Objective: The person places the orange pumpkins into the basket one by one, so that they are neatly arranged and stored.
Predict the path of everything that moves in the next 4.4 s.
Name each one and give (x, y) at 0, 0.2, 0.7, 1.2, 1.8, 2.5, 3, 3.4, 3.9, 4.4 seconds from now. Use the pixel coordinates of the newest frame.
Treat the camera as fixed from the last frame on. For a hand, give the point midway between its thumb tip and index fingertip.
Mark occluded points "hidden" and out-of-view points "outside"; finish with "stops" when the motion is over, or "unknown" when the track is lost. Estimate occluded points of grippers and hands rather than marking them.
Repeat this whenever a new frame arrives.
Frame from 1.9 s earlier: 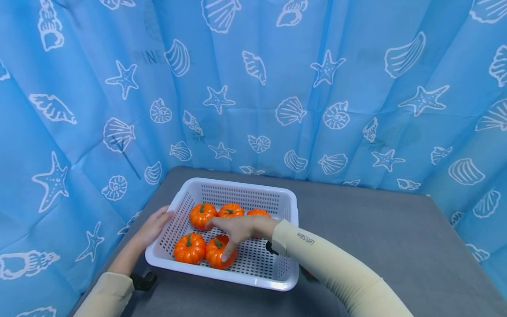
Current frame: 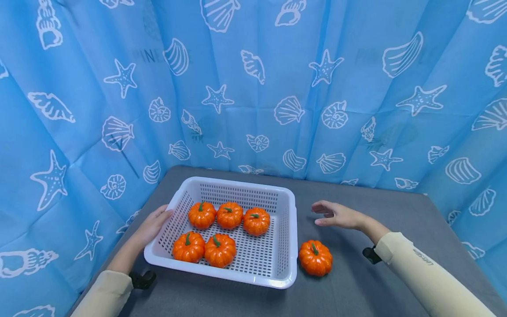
small orange pumpkin: (315, 258) (315, 258) (315, 258) (315, 258) (313, 256) (323, 234) (325, 208) (310, 198) (287, 199) (262, 221)
right hand: (318, 214) (322, 225) (326, 245) (322, 253) (315, 253) (325, 234) (326, 208) (312, 197) (289, 202) (266, 224)

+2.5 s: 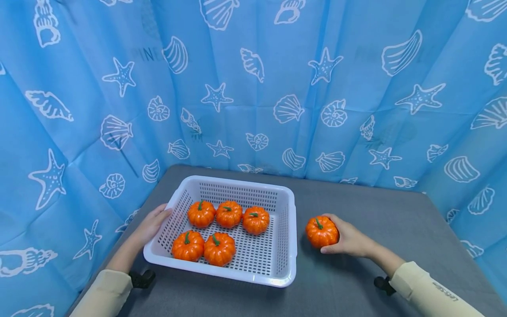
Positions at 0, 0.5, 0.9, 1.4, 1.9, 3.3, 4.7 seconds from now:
small orange pumpkin: (322, 232) (324, 207) (309, 196) (287, 198) (261, 220) (251, 253) (251, 255)
right hand: (324, 233) (326, 207) (311, 196) (288, 201) (266, 222) (256, 255) (255, 252)

